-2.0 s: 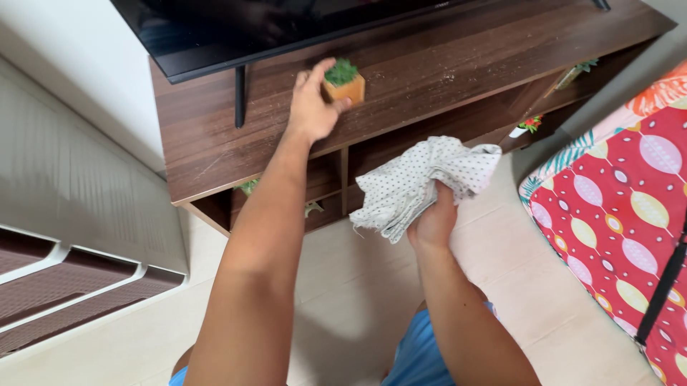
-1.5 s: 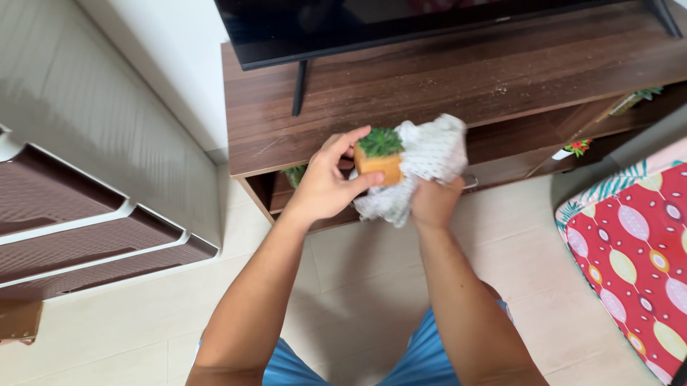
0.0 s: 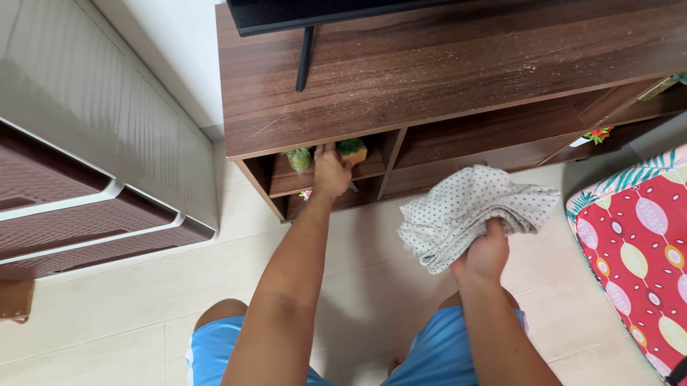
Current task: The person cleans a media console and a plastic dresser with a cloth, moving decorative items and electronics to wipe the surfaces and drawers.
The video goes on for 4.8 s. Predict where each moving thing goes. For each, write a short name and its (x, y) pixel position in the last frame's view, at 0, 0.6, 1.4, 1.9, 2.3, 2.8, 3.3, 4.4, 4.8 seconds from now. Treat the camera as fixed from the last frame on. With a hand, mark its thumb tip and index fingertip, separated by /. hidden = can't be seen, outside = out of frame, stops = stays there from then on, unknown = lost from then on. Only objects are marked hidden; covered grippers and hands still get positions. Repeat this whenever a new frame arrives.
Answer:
white polka-dot cloth: (472, 212) (558, 112) (480, 30) outside (248, 45) (340, 31) (384, 15) outside (404, 71)
left hand: (350, 163)/(330, 134) (344, 158)/(320, 142) (297, 105)/(253, 71) (296, 87)/(251, 59) (216, 62)/(188, 49) (279, 91)/(232, 71) (397, 71)/(344, 40) (423, 121)/(378, 61) (399, 82)/(355, 73)
right hand: (493, 210)/(479, 189) (514, 120)/(521, 85) (448, 51)/(465, 8) (466, 21)/outside (242, 78)/(231, 34) (310, 63)/(320, 38) (361, 26)/outside outside (418, 136)/(396, 91)

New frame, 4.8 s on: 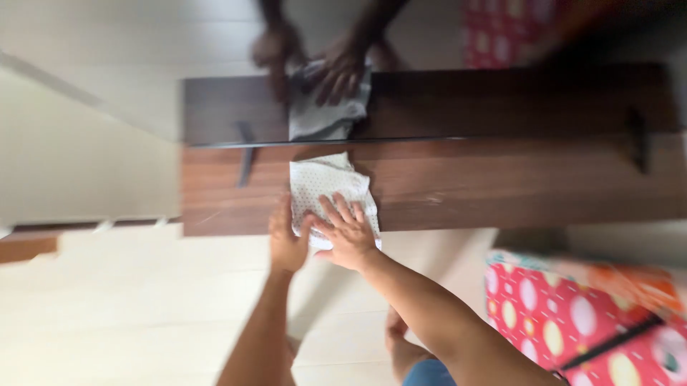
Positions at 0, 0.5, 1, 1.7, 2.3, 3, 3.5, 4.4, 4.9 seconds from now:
white polka-dot cloth: (331, 195) (211, 250) (25, 322) outside outside outside hidden outside outside
left hand: (311, 217)/(287, 194) (157, 270)/(185, 242) outside outside unknown
right hand: (321, 251)/(316, 213) (254, 255)/(242, 243) (141, 278)/(130, 245) outside unknown

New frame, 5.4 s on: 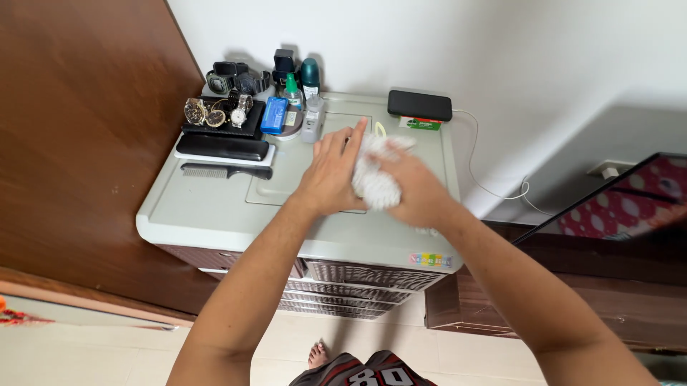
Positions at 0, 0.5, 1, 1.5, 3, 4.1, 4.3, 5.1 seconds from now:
white polka-dot cloth: (378, 175) (398, 180) (389, 216) (477, 182) (384, 183) (378, 166) (353, 134) (367, 128)
pale yellow apple-shaped mirror: (370, 155) (386, 177) (400, 174) (352, 147) (370, 153) (275, 199) (237, 212) (235, 194)
left hand: (366, 206)/(360, 120) (374, 210)/(356, 129) (374, 216)/(364, 136) (352, 175)/(323, 132) (355, 154)/(382, 141) (307, 236)/(298, 160) (297, 256)/(289, 178) (316, 241)/(305, 163)
right hand: (383, 204)/(370, 159) (399, 187)/(402, 150) (394, 234)/(383, 198) (486, 183)/(478, 162) (385, 158)/(394, 137) (348, 209)/(352, 167) (343, 160)/(341, 131) (346, 148)/(353, 125)

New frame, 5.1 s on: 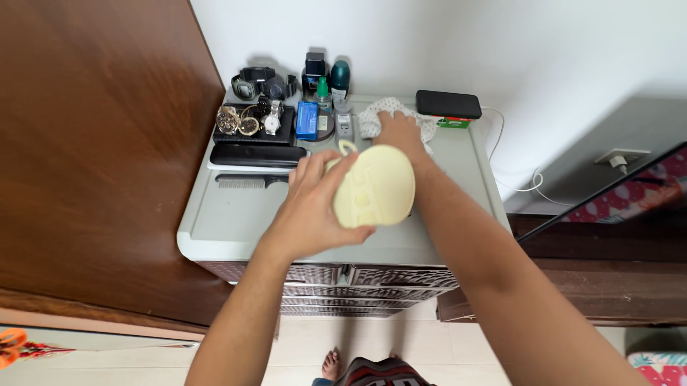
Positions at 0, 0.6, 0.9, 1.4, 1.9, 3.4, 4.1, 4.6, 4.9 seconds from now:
white polka-dot cloth: (395, 118) (431, 208) (433, 204) (423, 187) (465, 99) (456, 186) (449, 141) (433, 136) (451, 165)
pale yellow apple-shaped mirror: (374, 187) (432, 123) (437, 114) (459, 92) stops
black smartphone: (448, 104) (448, 104) (448, 104) (448, 104) hidden (451, 112) (481, 96) stops
small green and white box: (452, 122) (452, 122) (452, 122) (452, 122) hidden (449, 130) (478, 115) stops
left hand: (367, 234)/(352, 155) (395, 156)/(388, 120) (394, 148)/(383, 119) (367, 140)/(366, 140) (413, 143)/(413, 139) (438, 139)/(443, 105) (463, 119)/(472, 85) stops
right hand: (374, 139)/(379, 116) (441, 227)/(424, 204) (452, 222)/(424, 200) (447, 220)/(412, 199) (476, 111)/(460, 84) (446, 231)/(437, 190) (429, 160)/(428, 129) (434, 145)/(428, 135) (450, 201)/(431, 170)

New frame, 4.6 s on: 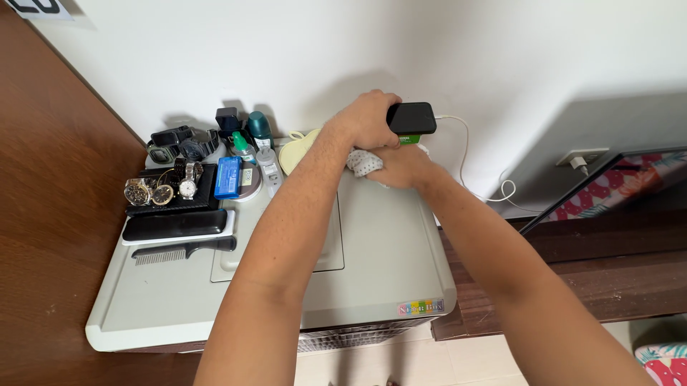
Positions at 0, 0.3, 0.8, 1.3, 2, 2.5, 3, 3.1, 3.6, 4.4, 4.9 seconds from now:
white polka-dot cloth: (370, 163) (388, 196) (385, 212) (403, 257) (403, 255) (392, 256) (315, 138) (306, 169) (310, 244) (356, 226) (371, 266)
pale yellow apple-shaped mirror: (299, 152) (299, 152) (299, 152) (299, 152) (322, 153) (308, 170) stops
black smartphone: (408, 118) (407, 116) (405, 118) (396, 120) (389, 133) stops
small green and white box: (407, 139) (407, 137) (406, 138) (399, 140) (375, 166) stops
left hand: (392, 148)/(398, 103) (393, 147)/(397, 104) (395, 144)/(395, 105) (385, 150)/(387, 109) (324, 175)/(334, 173) (284, 185)/(280, 174) (284, 194)/(283, 185) (281, 193)/(279, 182) (186, 280)/(164, 245) (185, 288)/(172, 270) (258, 262)/(266, 245)
right hand: (371, 174)/(367, 161) (392, 236)/(369, 204) (395, 235)/(367, 200) (407, 301)/(387, 254) (403, 287)/(383, 252) (399, 289)/(372, 249) (324, 174)/(316, 138) (309, 176)/(291, 150) (299, 280)/(285, 237) (341, 264)/(343, 219) (367, 297)/(364, 255)

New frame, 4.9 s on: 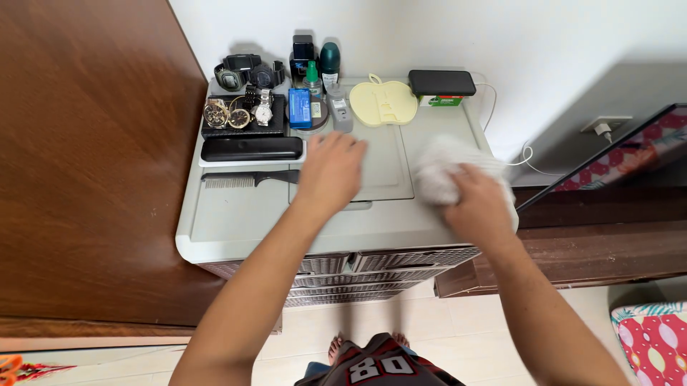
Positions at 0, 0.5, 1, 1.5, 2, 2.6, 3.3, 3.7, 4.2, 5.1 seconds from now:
white polka-dot cloth: (451, 174) (457, 172) (421, 181) (409, 175) (414, 173) (459, 162) (446, 142) (451, 135) (471, 137) (471, 137)
left hand: (352, 165)/(361, 151) (367, 120)/(365, 121) (425, 173)/(416, 151) (460, 155)/(448, 133) (467, 149)/(451, 126) (426, 170)/(406, 153) (410, 167)/(399, 145) (403, 165)/(398, 145) (415, 144)/(408, 126) (430, 107)/(403, 77)
right hand: (444, 201)/(445, 165) (421, 204)/(437, 172) (480, 105)/(492, 79) (455, 99)/(470, 75) (457, 100)/(477, 58) (440, 210)/(418, 147) (426, 198)/(417, 147) (437, 186)/(425, 143) (485, 99)/(488, 78) (489, 87)/(493, 66)

